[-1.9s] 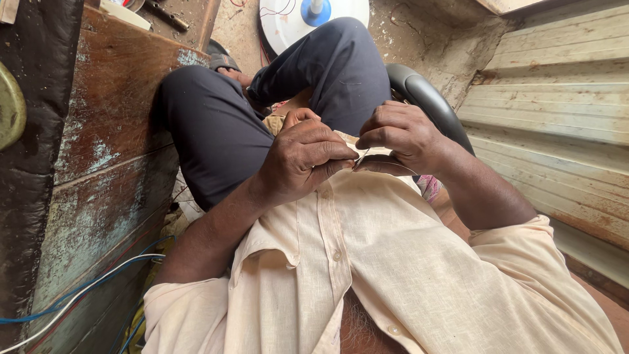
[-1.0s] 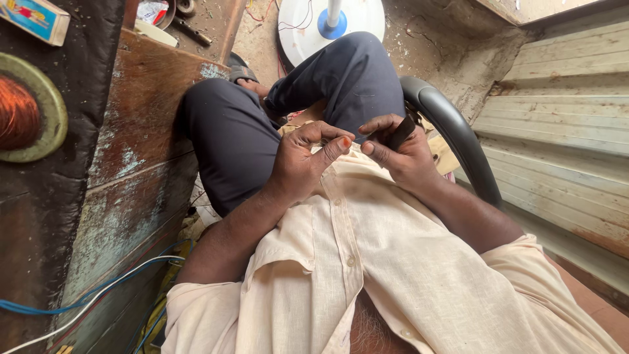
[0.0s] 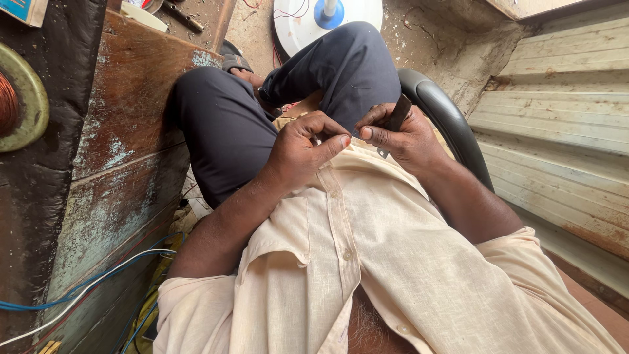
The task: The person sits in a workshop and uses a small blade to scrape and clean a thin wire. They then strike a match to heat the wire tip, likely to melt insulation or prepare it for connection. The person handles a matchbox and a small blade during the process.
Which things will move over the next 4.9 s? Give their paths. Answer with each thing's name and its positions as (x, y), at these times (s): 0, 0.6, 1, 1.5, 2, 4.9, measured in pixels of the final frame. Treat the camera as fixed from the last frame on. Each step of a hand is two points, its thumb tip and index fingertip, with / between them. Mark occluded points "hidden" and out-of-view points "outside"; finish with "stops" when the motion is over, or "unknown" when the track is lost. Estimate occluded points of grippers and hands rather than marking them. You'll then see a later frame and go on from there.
thin copper wire: (355, 139) (344, 130) (340, 132) (340, 129) (333, 125) hidden
small dark blade: (396, 117) (387, 120) (378, 120) (379, 115) (382, 112) hidden
left hand: (347, 140)/(345, 141) (332, 122)/(336, 122) (330, 118)/(334, 117) (329, 120)/(334, 120) (311, 119)/(317, 121) (151, 200)/(156, 201)
right hand: (363, 134)/(363, 131) (353, 135)/(356, 134) (346, 136)/(346, 135) (347, 133)/(348, 132) (350, 130)/(355, 130) unknown

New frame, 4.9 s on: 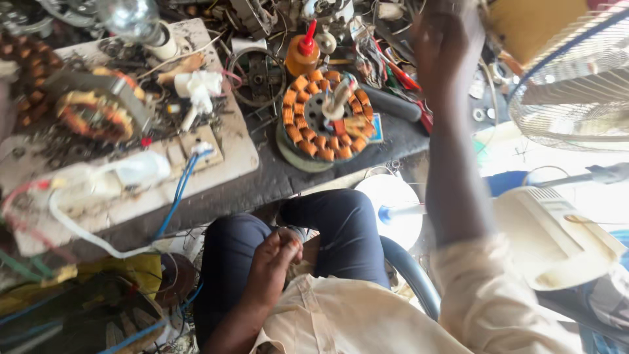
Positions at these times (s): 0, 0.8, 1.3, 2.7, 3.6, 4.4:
blue and yellow matchbox: (371, 128) (316, 223) (353, 223) (343, 224) (346, 234) (346, 236)
left hand: (296, 244)/(298, 247) (292, 189)/(293, 185) (345, 186)/(346, 186) (336, 193)/(341, 196) (340, 209)/(345, 212) (337, 217)/(341, 221)

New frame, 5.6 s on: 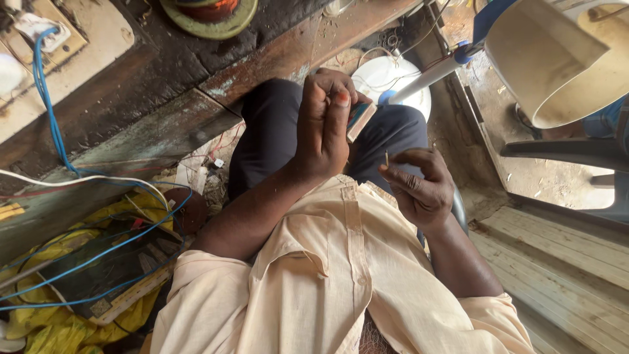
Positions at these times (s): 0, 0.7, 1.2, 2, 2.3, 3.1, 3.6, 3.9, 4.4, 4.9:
thin copper wire: hidden hidden (373, 109) (388, 144) (391, 135) (394, 134) (392, 111) (400, 112) (414, 113) hidden
blue and yellow matchbox: (360, 121) (351, 130) (352, 149) (363, 155) (366, 152) (373, 133) (373, 115) (373, 115) (385, 117) (385, 125)
wooden matchstick: (386, 160) (373, 162) hidden hidden (409, 176) (424, 162) (432, 154) (384, 142) (388, 131) (431, 121)
left hand: (342, 98)/(346, 98) (333, 104)/(339, 105) (340, 136)/(340, 129) (368, 152)/(366, 136) (379, 134)/(382, 124) (378, 112)/(374, 115) (367, 89)/(367, 95) (358, 86)/(365, 94) (371, 91)/(376, 99) (371, 93)/(376, 102)
right hand: (383, 175)/(382, 168) (371, 167)/(375, 149) (391, 152)/(382, 144) (404, 130)/(397, 133) (401, 160)/(397, 160) (410, 158)/(408, 158) (430, 160)/(437, 140) (390, 159)/(394, 143) (391, 142)/(399, 140) (431, 116)/(431, 115)

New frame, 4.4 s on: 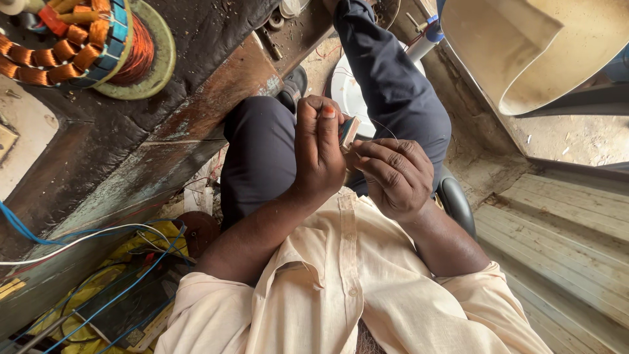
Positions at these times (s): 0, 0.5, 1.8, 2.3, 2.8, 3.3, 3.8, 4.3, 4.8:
thin copper wire: (378, 124) hidden hidden hidden hidden hidden hidden (360, 164) hidden
blue and yellow matchbox: (349, 133) (352, 140) (347, 132) (306, 85) (245, 14) hidden hidden hidden hidden
wooden matchstick: (352, 149) (400, 126) (382, 116) (402, 125) (396, 108) (404, 111) (396, 118) (381, 131) hidden
right hand: (358, 160)/(365, 157) (400, 121)/(399, 121) (386, 117)/(387, 119) (419, 125)/(416, 121) (418, 97)/(408, 91) (417, 98)/(412, 101) (406, 104)/(401, 108) (395, 119)/(386, 117) (336, 128)/(333, 124)

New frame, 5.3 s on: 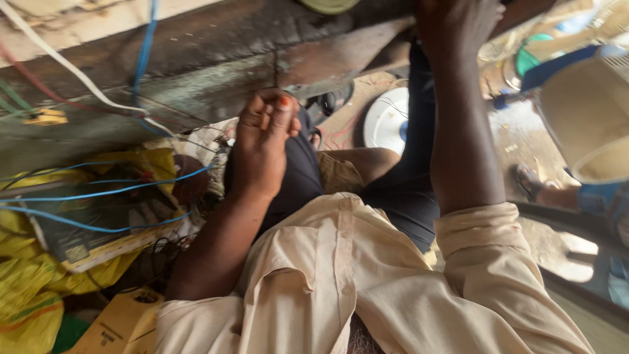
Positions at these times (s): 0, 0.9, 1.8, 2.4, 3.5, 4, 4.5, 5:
thin copper wire: hidden hidden hidden hidden hidden (361, 146) (374, 149) (372, 145)
blue and yellow matchbox: hidden (330, 132) (325, 149) (325, 156) (329, 167) (333, 156) (348, 161) (348, 157)
wooden matchstick: hidden hidden hidden hidden hidden (355, 186) (364, 195) (374, 205)
left hand: (289, 104)/(294, 103) (308, 87)/(315, 89) (294, 109)/(304, 115) (302, 119)/(313, 126) (315, 137)/(324, 142) (319, 131)/(326, 128) (337, 133)/(341, 133) (337, 128)/(343, 129)
right hand: outside (325, 155)/(341, 126) (340, 151)/(346, 144) (340, 157)/(335, 145) (343, 174)/(348, 166) (357, 187)/(358, 177) (360, 193)/(368, 195) (378, 191)/(381, 193)

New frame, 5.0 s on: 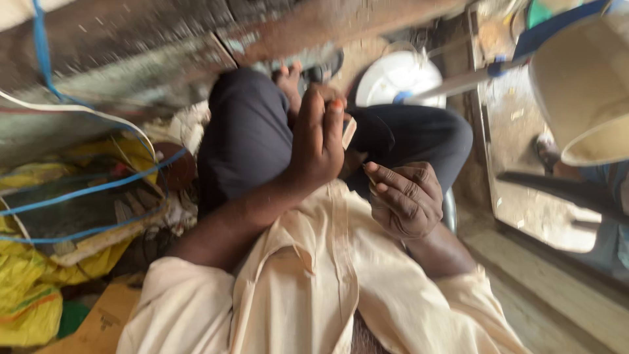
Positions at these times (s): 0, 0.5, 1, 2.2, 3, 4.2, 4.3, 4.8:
thin copper wire: (373, 121) (370, 118) (368, 115) hidden (378, 132) stops
wooden matchstick: (372, 183) (379, 155) (386, 130) (476, 94) (433, 89) (390, 121) stops
right hand: (377, 169)/(380, 171) (388, 156)/(396, 159) (394, 134)/(400, 135) (492, 102)/(493, 91) (469, 105)/(465, 104) (408, 115)/(404, 112) (408, 115)/(402, 112) (405, 117)/(398, 113)

